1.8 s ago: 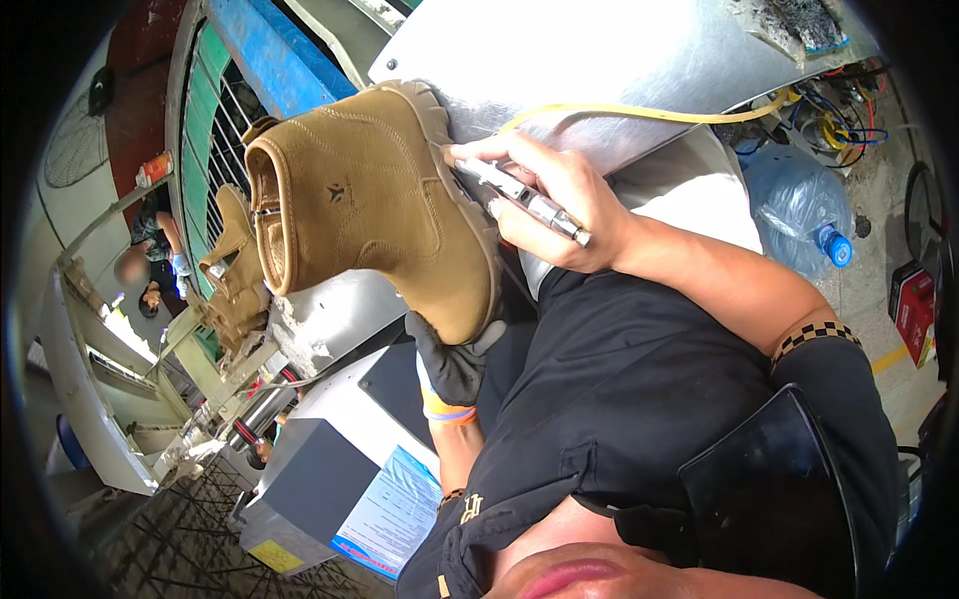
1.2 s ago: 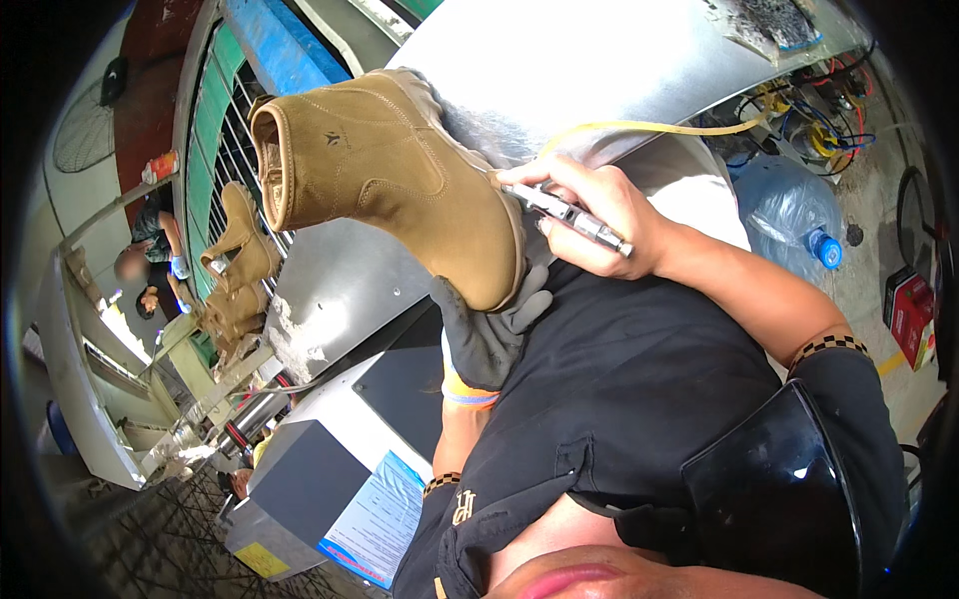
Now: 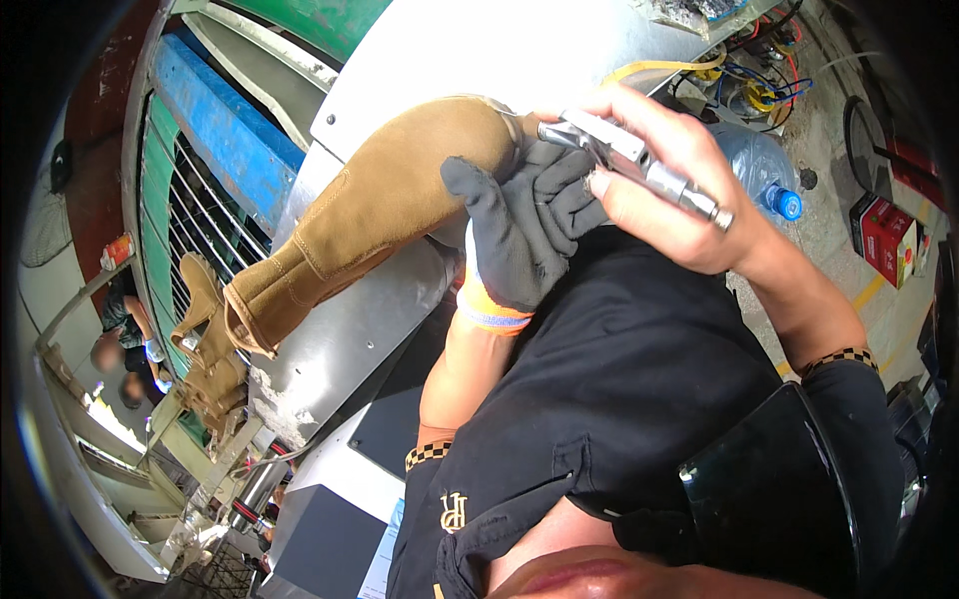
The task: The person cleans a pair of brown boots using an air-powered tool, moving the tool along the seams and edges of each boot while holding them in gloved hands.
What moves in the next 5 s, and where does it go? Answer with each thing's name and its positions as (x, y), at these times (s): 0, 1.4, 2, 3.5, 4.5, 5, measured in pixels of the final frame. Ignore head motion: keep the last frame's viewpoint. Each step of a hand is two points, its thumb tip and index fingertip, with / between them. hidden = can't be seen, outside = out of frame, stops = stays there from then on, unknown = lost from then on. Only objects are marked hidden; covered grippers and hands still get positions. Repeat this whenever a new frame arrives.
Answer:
silver air-powered tool with yellow hose: (629, 159) (523, 26) (512, 12) (557, 4) (540, 178) (285, 162)
brown suede boot: (382, 202) (388, 247) outside hidden hidden hidden
brown suede boot: (205, 307) (205, 307) hidden (334, 305) (315, 236) (317, 240)
left hand: (410, 175)/(587, 128) (332, 304)/(281, 265) unknown
right hand: (608, 183)/(572, 130) (490, 56)/(456, 44) (492, 14)/outside (516, 30)/(492, 8) (492, 213)/(383, 150) (251, 260)/(176, 206)

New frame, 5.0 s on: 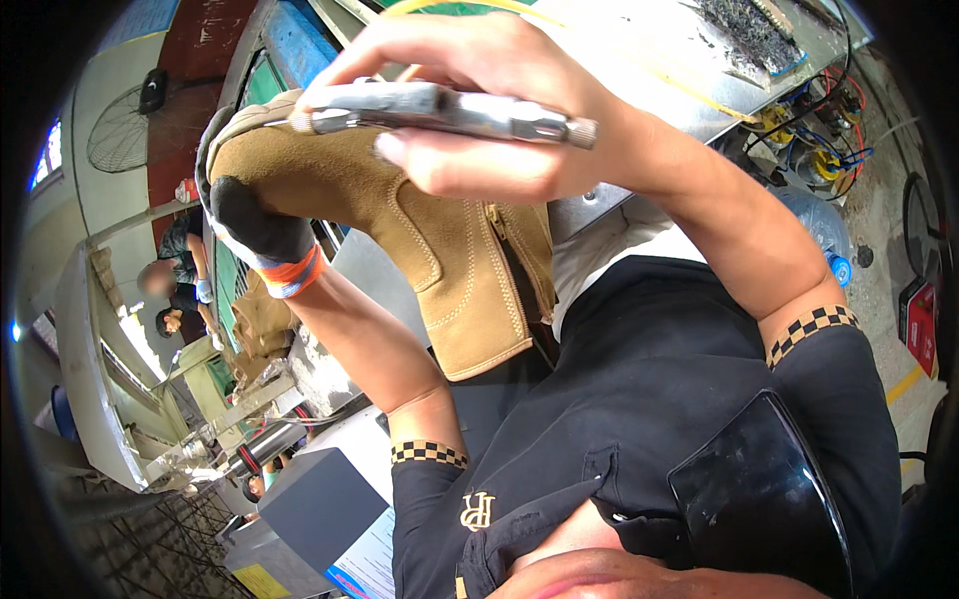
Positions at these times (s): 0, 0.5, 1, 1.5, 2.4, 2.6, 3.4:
silver air-powered tool with yellow hose: (442, 111) (563, 185) (593, 192) (539, 195) (548, 236) (557, 235) (645, 240)
brown suede boot: (405, 217) (393, 213) (398, 235) (381, 228) (424, 238) (423, 226) (432, 221)
left hand: (202, 187)/(234, 112) (240, 212)/(295, 136) (246, 219)/(281, 163) (310, 288)/(338, 244) (450, 336)/(500, 309) (458, 325)/(514, 293) (491, 278)/(585, 262)
right hand: (395, 171)/(341, 115) (549, 212)/(494, 161) (583, 215)/(543, 172) (525, 210)/(495, 170) (544, 248)/(506, 197) (549, 245)/(511, 196) (638, 263)/(604, 223)

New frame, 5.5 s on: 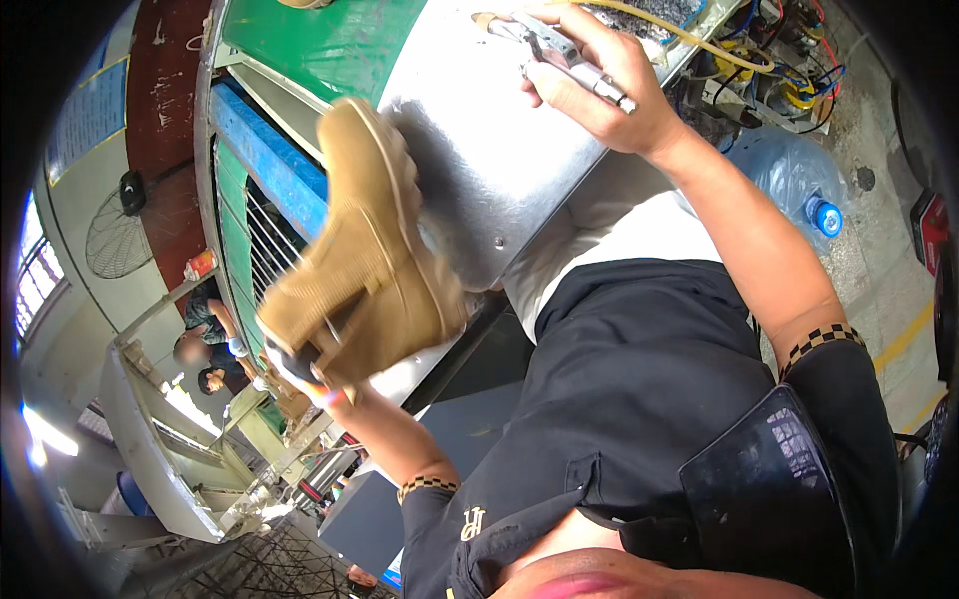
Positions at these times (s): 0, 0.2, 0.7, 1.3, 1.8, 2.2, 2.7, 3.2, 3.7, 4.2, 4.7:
silver air-powered tool with yellow hose: (557, 57) (561, 56) (583, 42) (595, 14) (580, 22) (587, 35) (580, 32) (614, 31) (427, 266) (301, 265) (439, 239)
brown suede boot: (367, 255) (303, 64) (319, 38) (319, 38) (319, 38) (319, 38) (319, 38) (319, 38) hidden hidden hidden
brown suede boot: (286, 363) (286, 363) (286, 363) (286, 363) (257, 336) (348, 325) (363, 379) (359, 341) (364, 278) (366, 271) (358, 273)
left hand: (271, 354)/(248, 312) (229, 98)/(240, 69) (251, 197)/(247, 186) (270, 334)/(271, 351) (291, 328)/(288, 339) (416, 374)/(401, 374) (355, 258)/(302, 244) (257, 432)/(214, 373) (234, 346)/(190, 294) (216, 326)/(189, 258) (224, 329)/(235, 237)
right hand: (543, 62)/(519, 8) (548, 67)/(524, 18) (560, 61)/(530, 12) (571, 35)/outside (558, 37)/(539, 1) (554, 52)/(532, 8) (561, 80)/(545, 51) (584, 56)/(575, 35) (424, 299)/(351, 247) (303, 309)/(244, 276) (429, 272)/(378, 226)

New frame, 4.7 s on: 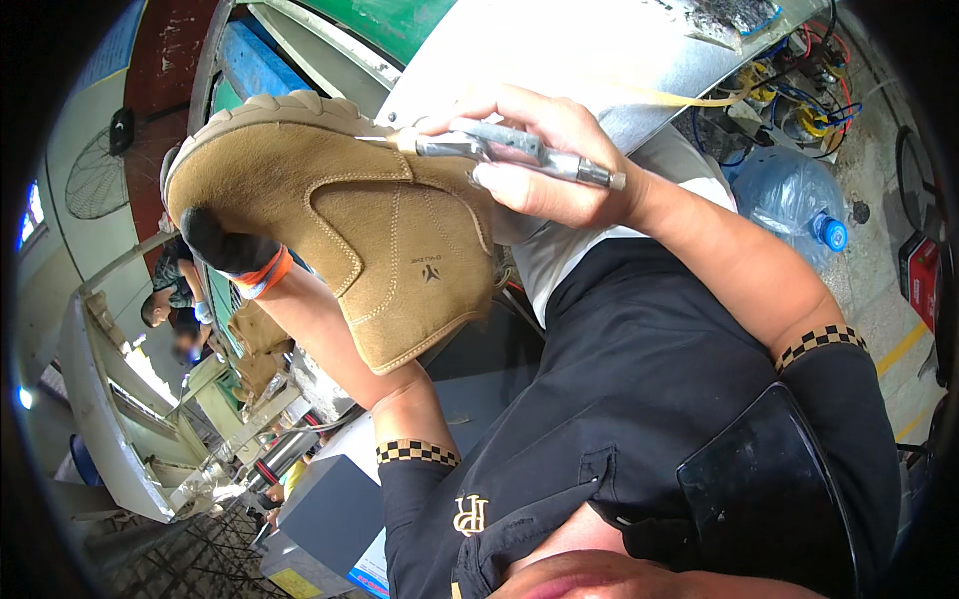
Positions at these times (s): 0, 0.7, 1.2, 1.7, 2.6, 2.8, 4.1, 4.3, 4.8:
silver air-powered tool with yellow hose: (512, 153) (541, 173) (488, 182) (504, 195) (601, 202) (611, 146) (639, 41) (633, 4) outside
brown suede boot: (360, 217) (361, 235) (359, 232) (389, 237) (400, 209) (411, 212) (420, 232) (419, 248) outside
brown suede boot: (258, 326) (258, 326) (258, 326) (258, 326) (258, 326) (258, 326) (258, 326) (258, 326) (267, 296)
left hand: (192, 241)/(238, 119) (240, 263)/(263, 195) (335, 323)/(351, 290) (429, 336)/(467, 301) (448, 261)/(536, 219) (459, 221)/(584, 186) (303, 313)/(254, 287) (323, 313)/(305, 297) (185, 19)/(199, 14)
right hand: (495, 188)/(432, 129) (527, 198)/(491, 161) (471, 203)/(451, 162) (484, 216)/(463, 173) (582, 230)/(546, 197) (592, 190)/(551, 150) (601, 62)/(597, 37) (586, 18)/outside outside

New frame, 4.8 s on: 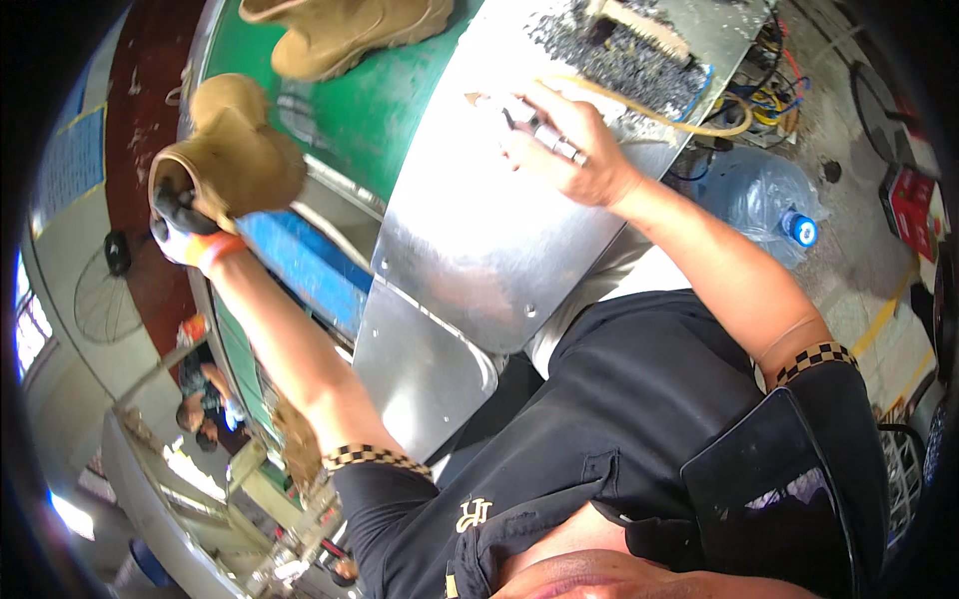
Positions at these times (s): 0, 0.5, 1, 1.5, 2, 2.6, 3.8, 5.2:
silver air-powered tool with yellow hose: (532, 126) (545, 112) (567, 86) (553, 102) (553, 107) (532, 323) (490, 338) (490, 346)
brown suede boot: (232, 153) (230, 92) hidden hidden hidden hidden hidden hidden
brown suede boot: (320, 410) (310, 394) (304, 385) (365, 417) (432, 435) (417, 445) (392, 421) (405, 385)
left hand: (157, 193)/(168, 183) (247, 205)/(231, 202) (286, 390)/(281, 413) (409, 441)/(395, 454) (439, 365)/(391, 341) (306, 493)/(243, 430) (268, 439)/(272, 370) (433, 454)/(439, 427)
right hand: (511, 139)/(495, 95) (524, 131)/(512, 87) (537, 98)/(523, 52) (510, 112)/(496, 69) (531, 130)/(506, 104) (523, 348)/(458, 317) (483, 361)/(434, 336) (482, 362)/(447, 330)

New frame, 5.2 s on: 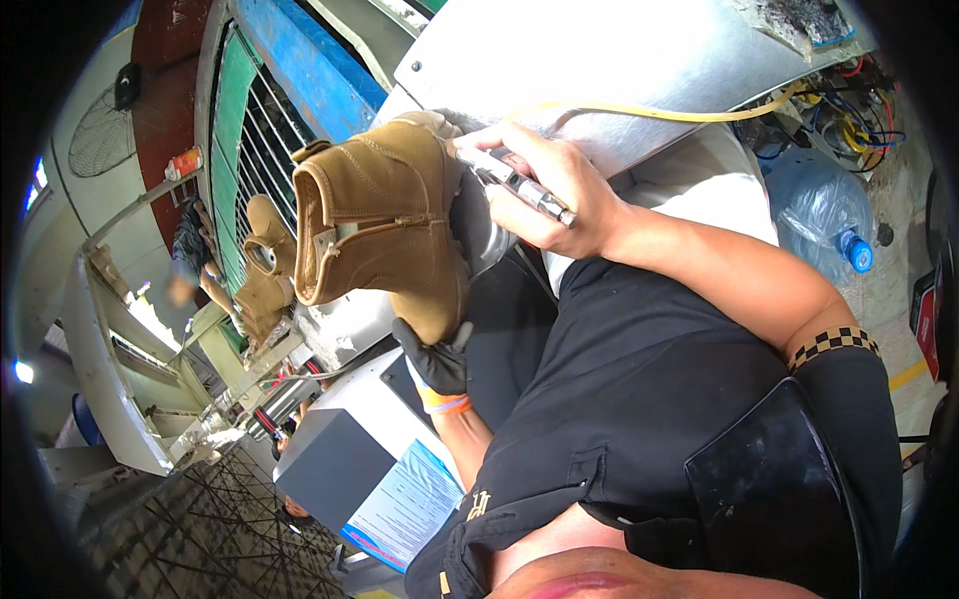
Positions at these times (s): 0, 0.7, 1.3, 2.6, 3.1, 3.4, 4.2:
silver air-powered tool with yellow hose: (517, 184) (552, 170) (666, 149) (754, 13) outside outside outside
brown suede boot: (387, 217) (404, 173) (431, 169) (430, 177) (364, 136) outside hidden
left hand: (392, 325)/(409, 297) (458, 268)/(534, 234) (488, 204)/(612, 182) (291, 282)/(263, 245) (260, 146)/(251, 109) unknown
right hand: (500, 200)/(467, 147) (536, 192)/(502, 157) (642, 187)/(600, 144) outside outside outside outside

